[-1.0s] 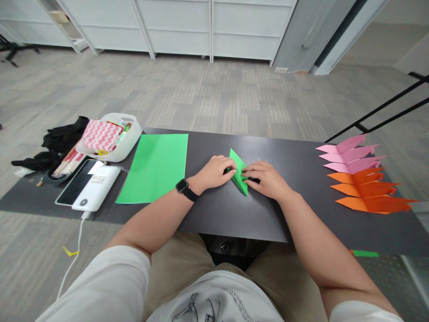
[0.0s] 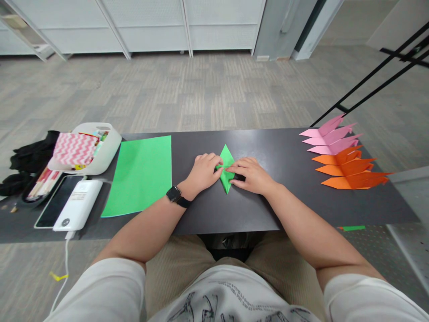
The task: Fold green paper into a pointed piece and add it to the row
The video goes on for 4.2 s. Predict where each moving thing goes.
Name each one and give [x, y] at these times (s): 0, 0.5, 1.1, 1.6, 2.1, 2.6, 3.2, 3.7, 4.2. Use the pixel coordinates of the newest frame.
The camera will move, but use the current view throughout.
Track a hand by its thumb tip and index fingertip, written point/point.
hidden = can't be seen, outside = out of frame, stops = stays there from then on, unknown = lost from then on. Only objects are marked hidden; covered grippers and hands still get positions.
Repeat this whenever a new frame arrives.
left hand: [221, 169]/[221, 167] [221, 168]/[221, 165] [224, 176]/[227, 173] [225, 177]/[227, 174] [225, 180]/[226, 177] [223, 182]/[225, 175] [221, 181]/[225, 175] [221, 183]/[225, 175] [215, 178]/[224, 172]
right hand: [231, 181]/[225, 174] [230, 178]/[224, 175] [235, 176]/[228, 173] [234, 173]/[227, 170] [233, 174]/[228, 170] [233, 173]/[227, 170] [233, 173]/[227, 170] [233, 171]/[226, 169] [231, 169]/[227, 170]

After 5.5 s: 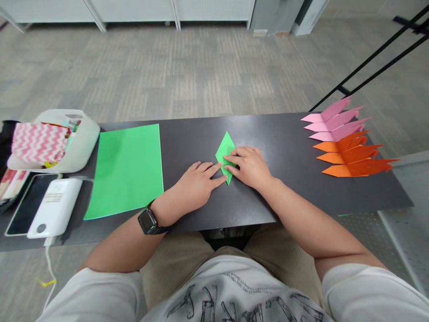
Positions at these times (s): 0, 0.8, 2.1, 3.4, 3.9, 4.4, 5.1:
left hand: [212, 185]/[226, 178] [217, 195]/[227, 182] [216, 191]/[226, 179] [217, 185]/[224, 178] [215, 182]/[223, 172] [208, 164]/[211, 155] [221, 189]/[226, 186]

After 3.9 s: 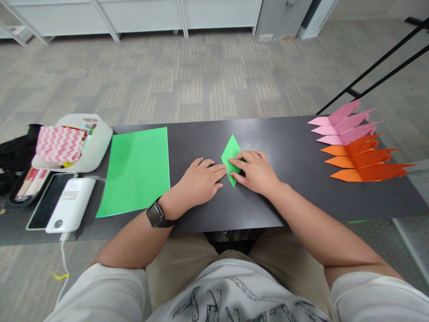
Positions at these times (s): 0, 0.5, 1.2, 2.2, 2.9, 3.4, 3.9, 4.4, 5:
left hand: [221, 184]/[228, 174] [214, 167]/[217, 158] [226, 192]/[231, 189] [223, 197]/[234, 188] [222, 202]/[233, 190] stops

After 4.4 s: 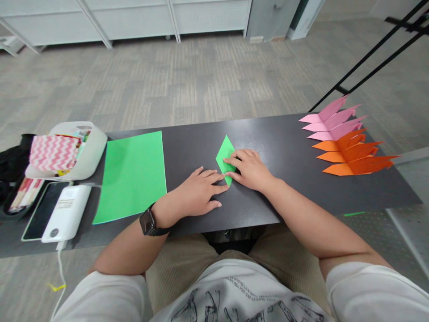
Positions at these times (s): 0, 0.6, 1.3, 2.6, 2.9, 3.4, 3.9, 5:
left hand: [218, 203]/[228, 189] [219, 204]/[228, 190] [221, 164]/[220, 166] [217, 165]/[218, 165] [217, 166]/[217, 170] [224, 177]/[223, 169] [226, 177]/[224, 167] [216, 165]/[218, 165]
right hand: [227, 174]/[224, 163] [227, 174]/[224, 163] [231, 167]/[225, 160] [234, 162]/[230, 164] [235, 163]/[231, 166] [237, 170]/[227, 167] [239, 171]/[229, 165] [235, 160]/[233, 163]

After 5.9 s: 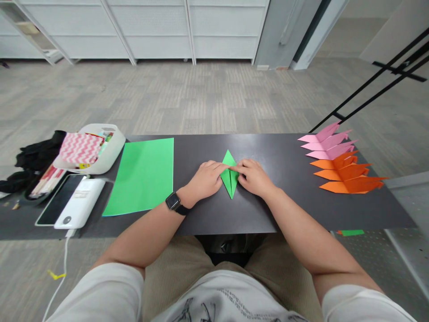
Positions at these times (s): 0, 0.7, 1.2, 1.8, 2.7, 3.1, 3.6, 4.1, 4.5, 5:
folded green origami paper: [230, 174] [231, 174] [231, 173] [232, 173] [231, 174] [231, 176] [232, 181] [234, 179] [234, 184] [230, 178]
left hand: [220, 177]/[230, 170] [232, 179]/[232, 175] [221, 176]/[221, 177] [230, 193]/[232, 189] [231, 184]/[231, 181] [222, 179]/[224, 178] [224, 177]/[225, 174] [224, 177]/[226, 174] [228, 175]/[221, 183] [224, 168]/[222, 175]
right hand: [240, 175]/[228, 171] [238, 178]/[237, 178] [241, 178]/[237, 176] [243, 177]/[235, 180] [241, 177]/[238, 178] [241, 181]/[236, 178] [240, 180]/[239, 179] [244, 177]/[244, 180] [241, 174]/[238, 174] [236, 187]/[231, 184]

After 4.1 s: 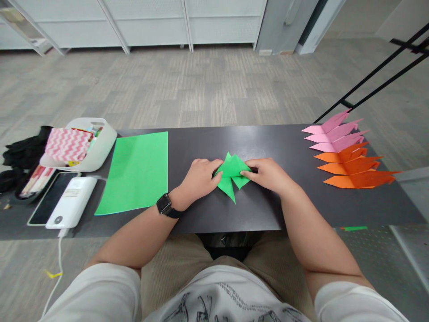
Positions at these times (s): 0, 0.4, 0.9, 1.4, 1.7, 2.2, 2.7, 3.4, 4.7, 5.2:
folded green origami paper: [232, 174] [232, 180] [227, 175] [225, 172] [224, 172] [227, 176] [227, 168] stops
left hand: [221, 173]/[223, 169] [225, 171]/[218, 179] [221, 164]/[219, 171] [218, 155]/[213, 167] [215, 154]/[221, 158] [214, 173]/[231, 174] [218, 177]/[219, 175] [224, 177]/[230, 168] [227, 179]/[229, 176] [223, 178]/[227, 179]
right hand: [242, 173]/[243, 175] [239, 170]/[236, 169] [233, 184]/[228, 181] [228, 188]/[229, 187] [226, 189]/[232, 190] [229, 187]/[234, 188] [239, 174]/[239, 177] [243, 159]/[246, 150] [235, 165]/[229, 156] [233, 165]/[230, 163]

